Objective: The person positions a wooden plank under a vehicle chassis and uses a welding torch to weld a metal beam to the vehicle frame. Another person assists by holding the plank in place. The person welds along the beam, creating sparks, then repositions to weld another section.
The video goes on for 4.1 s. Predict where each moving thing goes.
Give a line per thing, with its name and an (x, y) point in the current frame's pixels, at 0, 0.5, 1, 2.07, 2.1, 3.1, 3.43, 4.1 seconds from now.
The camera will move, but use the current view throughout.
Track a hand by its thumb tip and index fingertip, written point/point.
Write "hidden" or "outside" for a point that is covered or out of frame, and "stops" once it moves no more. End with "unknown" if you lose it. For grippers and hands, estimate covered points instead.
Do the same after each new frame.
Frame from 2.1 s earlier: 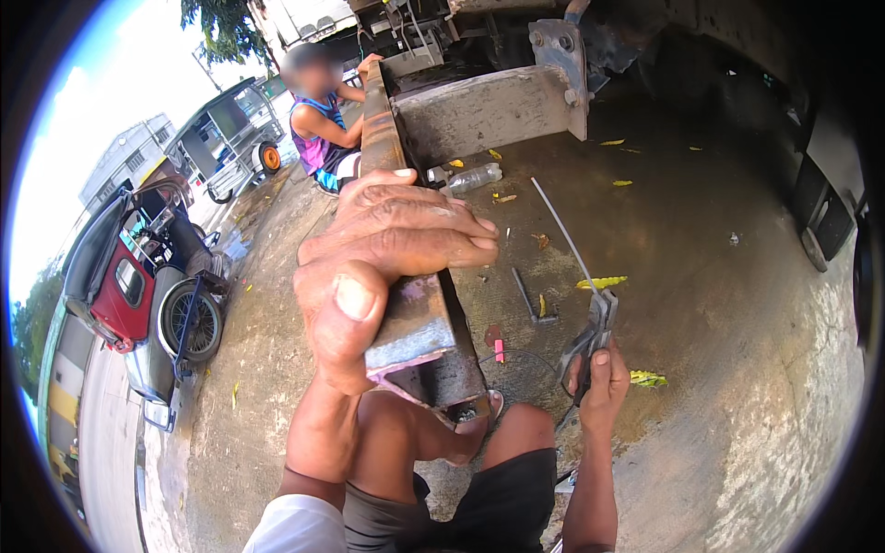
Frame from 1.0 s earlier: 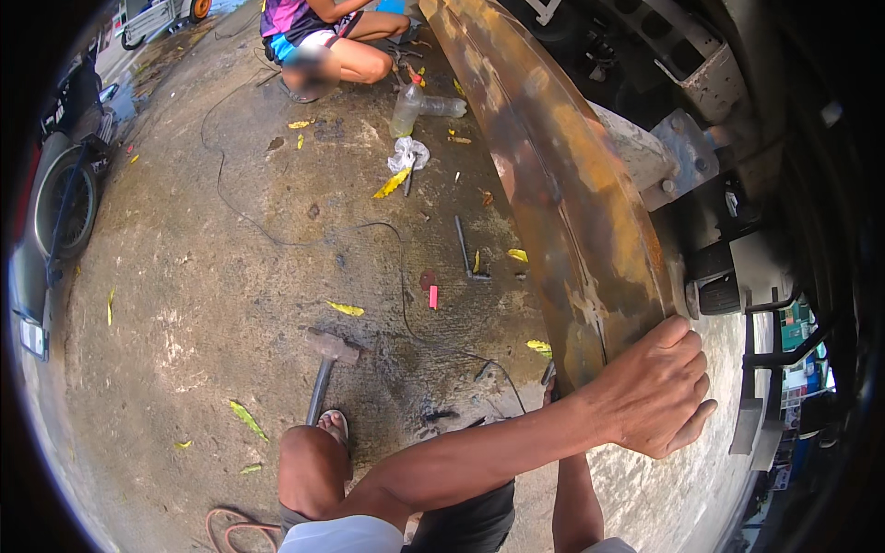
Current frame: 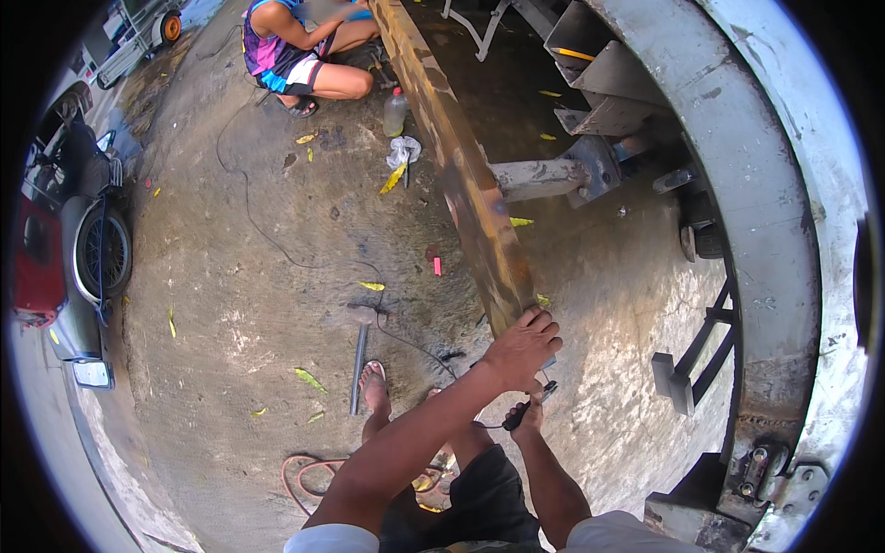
welding electrode holder with rod: (528, 406) (543, 422) (527, 417) (330, 180) (334, 189) (306, 232) (256, 255) (208, 234)
long rusty metal beam: (454, 152) (449, 145) (403, 33) stops
left hand: (543, 372)/(547, 345) (500, 383)/(534, 347) (321, 534)/(301, 527) (178, 423)/(182, 422) (188, 432)/(192, 432) (130, 263)/(135, 264) (126, 249)/(129, 246) (147, 156)/(150, 159)
right hand: (535, 387)/(527, 397) (545, 404)/(539, 414) (536, 399)/(524, 408) (345, 202)/(346, 159) (350, 215)/(349, 173) (296, 252)/(315, 241) (247, 271)/(264, 263) (198, 239)/(210, 245)

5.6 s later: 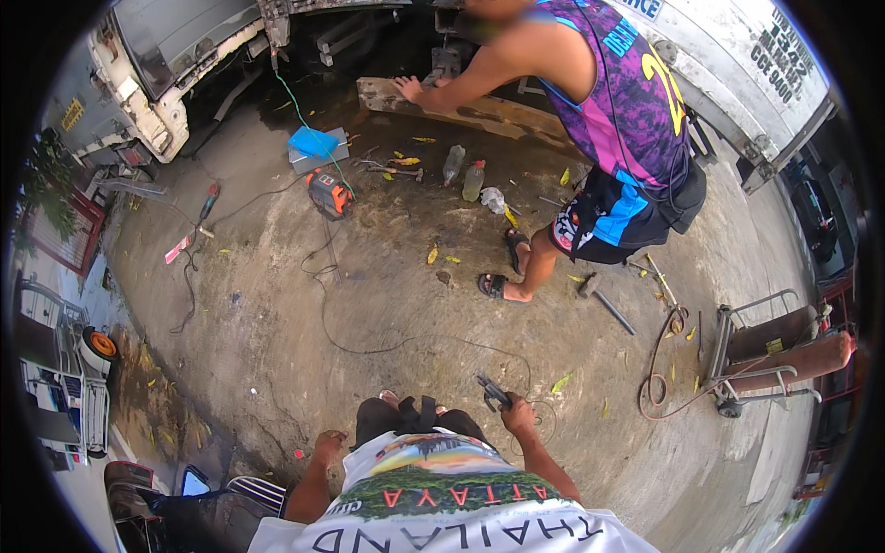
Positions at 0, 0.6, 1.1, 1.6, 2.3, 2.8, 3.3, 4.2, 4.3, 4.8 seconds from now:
welding electrode holder with rod: (496, 394) (499, 404) (484, 390) (437, 360) (392, 307) (372, 308) (353, 314) (324, 277) (318, 274) (307, 259)
left hand: (349, 436)/(349, 436) (339, 440)/(340, 436) (297, 403)/(301, 406) (272, 358)/(274, 362) (250, 306)/(250, 307) (255, 256)/(255, 260) (256, 235)/(257, 241) stops
right hand: (501, 407)/(508, 395) (498, 417)/(507, 406) (477, 404)/(489, 397) (425, 373)/(441, 372) (379, 313)/(395, 316) (355, 311)/(371, 320) (335, 317)/(348, 326) (308, 283)/(326, 289) (305, 280)/(322, 283) (294, 268)/(312, 269)

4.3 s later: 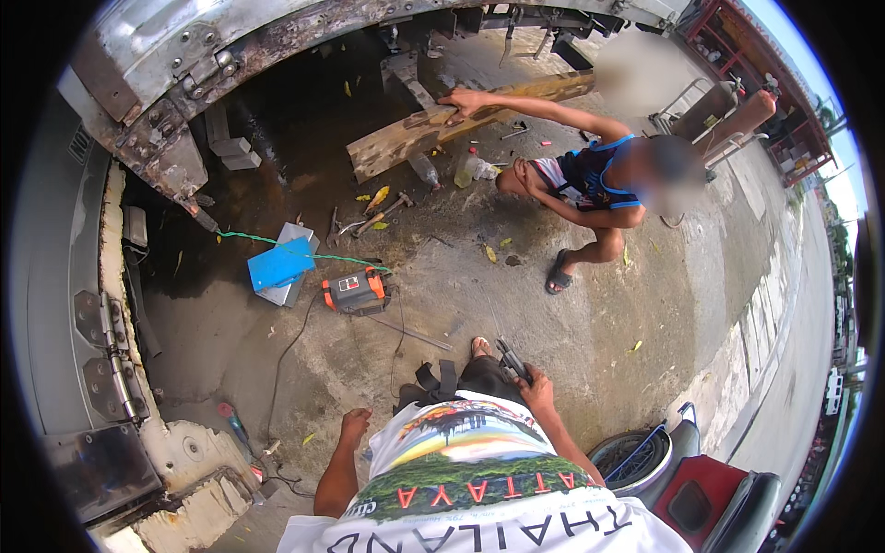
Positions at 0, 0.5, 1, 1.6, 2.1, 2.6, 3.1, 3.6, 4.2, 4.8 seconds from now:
welding electrode holder with rod: (513, 364) (500, 367) (498, 367) (503, 341) (522, 264) (551, 212) (541, 186) (522, 167) (508, 175) (543, 204)
long rusty metal beam: (477, 116) (477, 116) (477, 116) (477, 116) (477, 116) (477, 116) (488, 118) (490, 128) (493, 124) (496, 119)
left hand: (369, 409)/(367, 411) (364, 408)/(362, 409) (366, 411)/(364, 412) (371, 414)/(370, 418) (387, 345)/(381, 352) (407, 288)/(391, 295) (379, 188)/(353, 172) (381, 185)/(369, 172) (371, 188)/(364, 178) (406, 162)/(389, 138)
right hand: (515, 380)/(523, 365) (507, 384)/(514, 367) (508, 385)/(513, 366) (510, 360)/(514, 340) (543, 268)/(534, 253) (565, 219)/(555, 205) (553, 193)/(543, 179) (525, 172)/(523, 162) (520, 183)/(520, 174) (555, 212)/(548, 199)

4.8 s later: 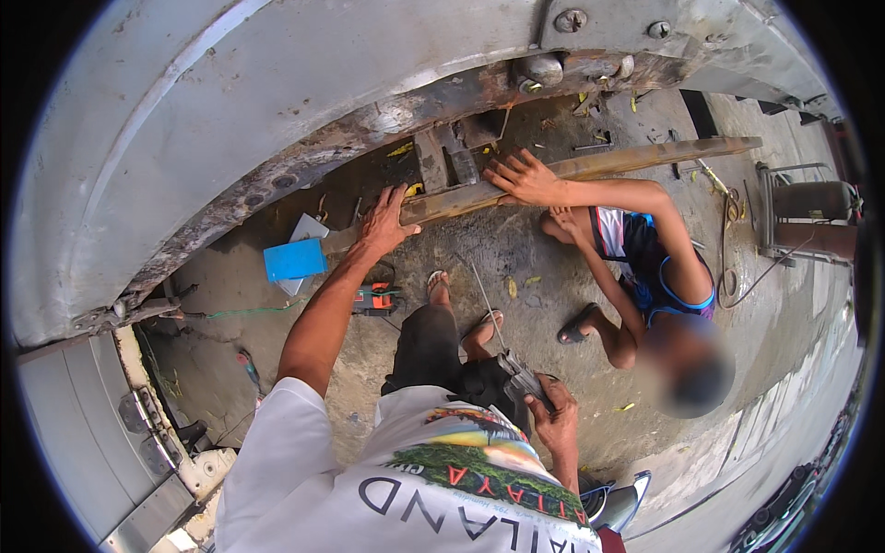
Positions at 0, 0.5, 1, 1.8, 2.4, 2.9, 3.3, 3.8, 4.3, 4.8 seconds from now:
welding electrode holder with rod: (526, 382) (539, 384) (540, 367) (544, 348) (559, 328) (592, 275) (582, 220) (543, 182) (545, 174) (548, 181)
long rusty metal beam: (560, 171) (537, 178) (537, 183) (542, 183) (545, 181) (542, 181) (545, 182) (533, 184) stops
left hand: (414, 230)/(400, 189) (412, 231)/(400, 192) (410, 238)/(407, 198) (412, 235)/(413, 198) (414, 234)/(415, 197) (418, 231)/(394, 201) stops
right hand: (530, 399)/(537, 376) (544, 400)/(550, 377) (545, 385)/(548, 361) (549, 370)/(554, 346) (561, 353)/(569, 330) (595, 312)/(611, 276) (578, 252)/(594, 219) (544, 199)/(551, 172) (547, 195)/(557, 170) (551, 205)/(562, 179)

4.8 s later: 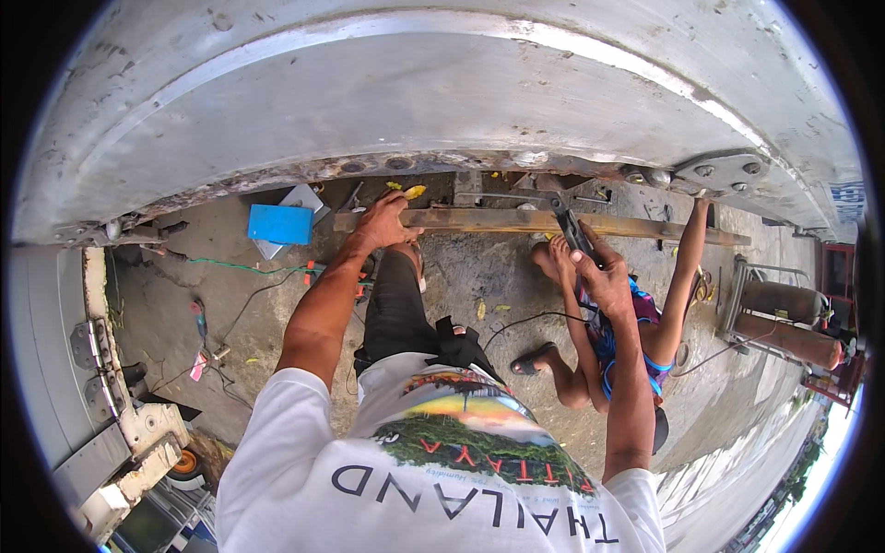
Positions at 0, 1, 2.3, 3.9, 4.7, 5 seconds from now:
welding electrode holder with rod: (573, 231) (570, 230) (556, 216) (559, 221) (558, 215) (557, 214)
left hand: (421, 231)/(405, 203) (419, 237)/(389, 204) (411, 236)/(385, 215) (413, 242)/(385, 195) stops
right hand: (572, 253)/(582, 232) (564, 245)/(575, 220) (549, 231)/(560, 205) (556, 237)/(566, 210) (551, 229)/(563, 206) (550, 229)/(561, 207)

